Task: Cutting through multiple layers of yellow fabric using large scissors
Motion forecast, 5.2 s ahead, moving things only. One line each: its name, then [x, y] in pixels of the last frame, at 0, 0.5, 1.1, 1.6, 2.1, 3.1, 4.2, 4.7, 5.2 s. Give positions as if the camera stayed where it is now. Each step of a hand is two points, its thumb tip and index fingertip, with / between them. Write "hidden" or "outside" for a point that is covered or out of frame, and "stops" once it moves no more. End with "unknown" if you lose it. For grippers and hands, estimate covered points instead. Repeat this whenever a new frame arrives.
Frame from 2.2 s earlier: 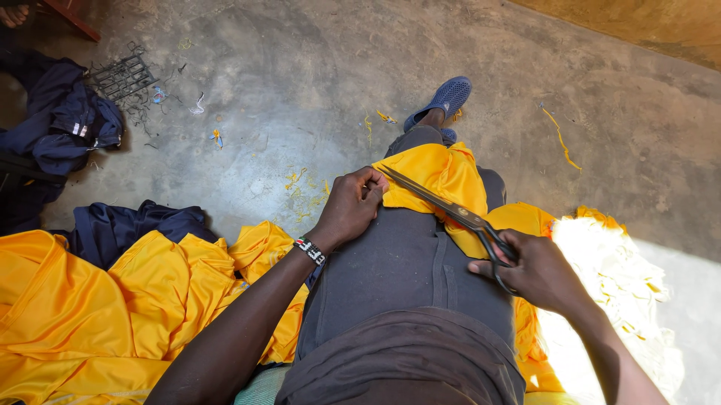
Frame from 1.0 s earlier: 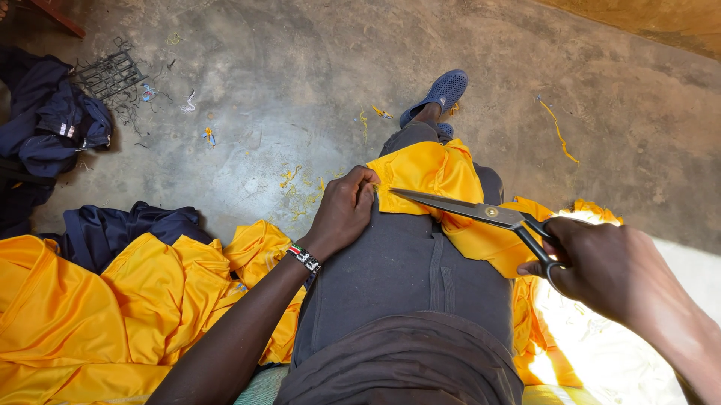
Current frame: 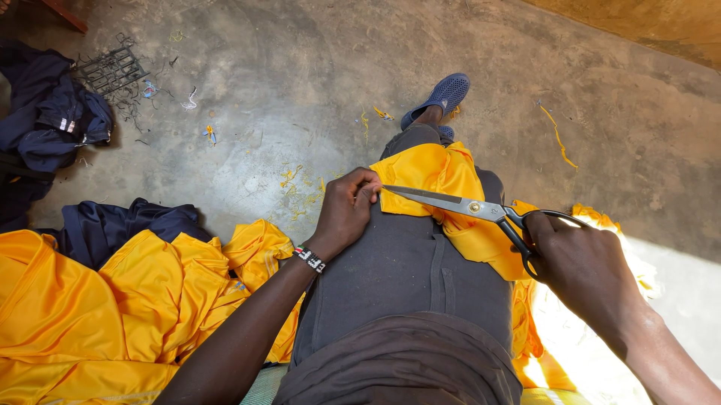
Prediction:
large black-handled scissors: [474, 207] [406, 158] [450, 192] [478, 213] [484, 218] [437, 168] [461, 115] [456, 104] [452, 106]
yellow garment with blue stripes: [448, 189] [432, 181] [429, 188] [436, 184] [440, 185] [427, 184] [440, 185] [437, 171] [437, 162]
left hand: [376, 182]/[381, 191] [335, 186]/[333, 174] [378, 183]/[380, 188] [371, 183]/[374, 189] [378, 183]/[383, 175] [371, 183]/[360, 183] [401, 164]/[408, 144] [419, 164]/[430, 144] [418, 154]/[424, 150]
right hand: [542, 250]/[541, 239] [411, 220]/[438, 214] [457, 246]/[493, 248] [517, 261]/[529, 252] [529, 268]/[546, 256] [448, 224]/[475, 222] [442, 169]/[450, 168] [437, 161]/[446, 159] [436, 163]/[443, 159]

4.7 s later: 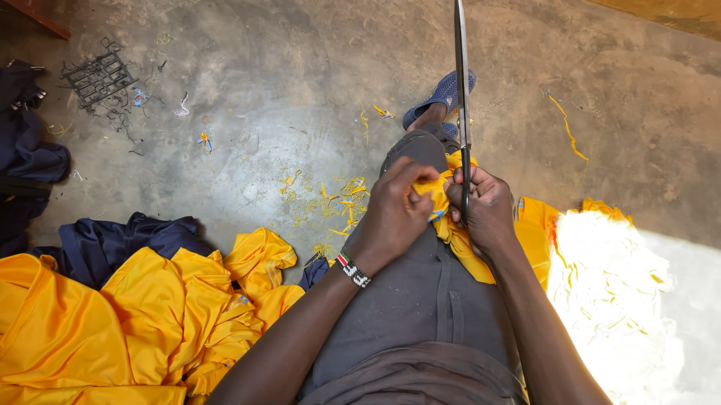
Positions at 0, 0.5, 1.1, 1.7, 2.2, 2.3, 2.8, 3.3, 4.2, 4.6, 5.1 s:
large black-handled scissors: [464, 126] [460, 128] [471, 144] [455, 164] [527, 249] [522, 250] [496, 232] [457, 160] [448, 168] [449, 168] [416, 166]
yellow garment with blue stripes: [446, 208] [445, 200] [451, 200] [447, 220] [467, 239] [466, 239] [465, 236] [444, 220] [422, 195] [415, 199] [377, 199]
left hand: [425, 196]/[437, 175] [424, 184]/[430, 179] [432, 205]/[416, 193] [404, 194]/[410, 195] [413, 198]/[418, 200] [411, 191]/[414, 198] [403, 190]/[408, 193] [374, 193]/[377, 190] [408, 198]/[371, 157] [408, 202]/[360, 143] [347, 167]/[288, 135]
right hand: [445, 188]/[454, 185] [444, 190]/[451, 186] [446, 204]/[453, 201] [454, 219]/[465, 217] [542, 316]/[594, 315] [541, 315]/[592, 317] [530, 286]/[562, 280] [434, 207]/[453, 214] [436, 239]/[452, 226] [446, 239]/[461, 230] [430, 234]/[447, 227]

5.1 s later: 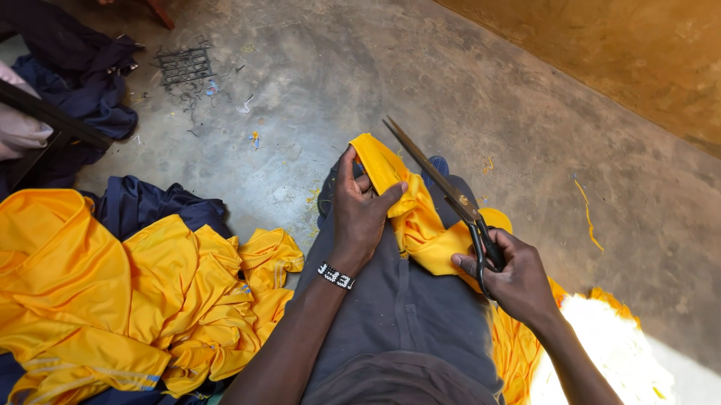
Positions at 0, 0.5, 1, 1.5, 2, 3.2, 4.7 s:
large black-handled scissors: [458, 199] [490, 246] [449, 224] [479, 226] [490, 219] [445, 236] [456, 234]
yellow garment with blue stripes: [419, 217] [434, 235] [426, 229] [434, 227] [451, 215] [429, 202] [429, 210]
left hand: [404, 182]/[357, 145] [408, 198]/[366, 149] [409, 208]/[371, 153] [428, 181]/[416, 140] [459, 181]/[451, 133] [415, 208]/[402, 164] [412, 194]/[402, 154]
right hand: [457, 262]/[474, 259] [494, 304]/[531, 303] [440, 292]/[484, 278] [459, 287]/[507, 290] [457, 285]/[507, 282] [428, 304]/[476, 291] [441, 302]/[494, 298]

